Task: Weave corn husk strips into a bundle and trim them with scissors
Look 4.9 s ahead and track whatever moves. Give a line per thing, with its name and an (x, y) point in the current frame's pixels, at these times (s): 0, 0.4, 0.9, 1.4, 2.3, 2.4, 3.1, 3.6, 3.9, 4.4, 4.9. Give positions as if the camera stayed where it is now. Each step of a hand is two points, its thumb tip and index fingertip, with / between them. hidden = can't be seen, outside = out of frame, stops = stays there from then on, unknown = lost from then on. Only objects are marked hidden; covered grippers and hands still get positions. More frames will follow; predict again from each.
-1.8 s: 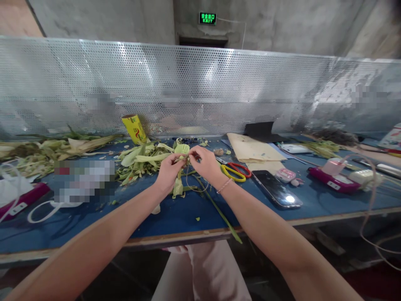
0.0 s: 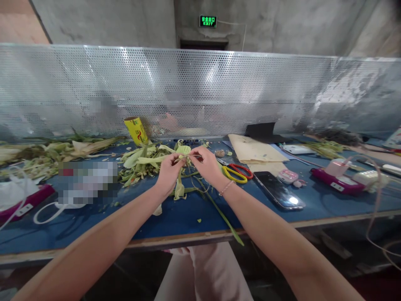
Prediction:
left hand: (187, 158)/(185, 157) (186, 157)/(183, 157) (185, 157)/(182, 156) (184, 157)/(182, 157) (188, 161)/(187, 158) (188, 161)/(186, 157) (191, 161)/(187, 157) (191, 159)/(186, 155) (188, 157)/(184, 159) (183, 155)/(178, 157) (179, 152)/(174, 157)
right hand: (191, 156)/(190, 157) (188, 161)/(186, 163) (190, 161)/(189, 165) (188, 162)/(189, 165) (186, 159)/(184, 161) (185, 159)/(183, 161) (186, 157)/(192, 157) stops

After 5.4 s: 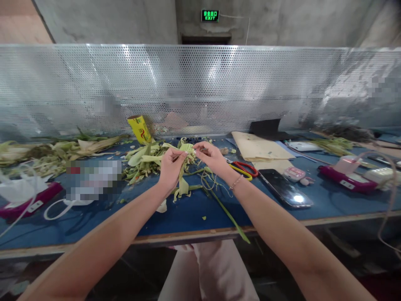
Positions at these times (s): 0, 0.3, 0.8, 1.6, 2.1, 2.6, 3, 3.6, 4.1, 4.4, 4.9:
left hand: (187, 152)/(182, 156) (189, 153)/(184, 156) (193, 158)/(183, 155) (189, 156)/(185, 152) stops
right hand: (194, 153)/(192, 152) (195, 152)/(194, 154) (194, 152)/(193, 155) (195, 154)/(193, 155) (195, 154)/(194, 156) (195, 153)/(194, 154) (195, 154)/(195, 156) (195, 153)/(194, 155) (195, 154)/(194, 157) (195, 156)/(191, 160) (195, 158)/(189, 159)

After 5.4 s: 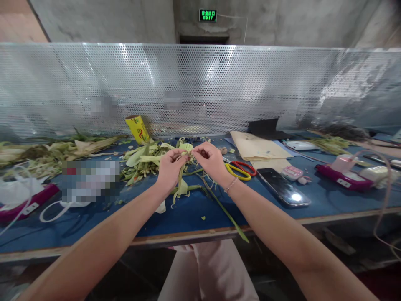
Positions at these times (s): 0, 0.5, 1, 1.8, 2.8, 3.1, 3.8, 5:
left hand: (189, 155)/(186, 153) (192, 159)/(188, 155) (195, 162)/(190, 158) (193, 160)/(189, 156) (188, 156)/(185, 157) (188, 153)/(183, 155) (187, 152)/(182, 155) unknown

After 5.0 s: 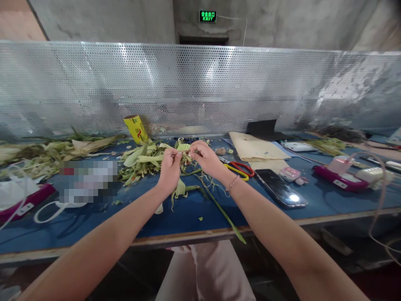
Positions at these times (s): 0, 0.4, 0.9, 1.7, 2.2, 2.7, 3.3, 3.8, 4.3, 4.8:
right hand: (191, 154)/(193, 157) (190, 154)/(191, 157) (188, 155)/(191, 158) (185, 153)/(189, 158) (190, 151)/(193, 155) (187, 154)/(189, 158) (191, 160)/(191, 166) (192, 163)/(191, 167) (192, 164)/(193, 168) (193, 163)/(196, 167)

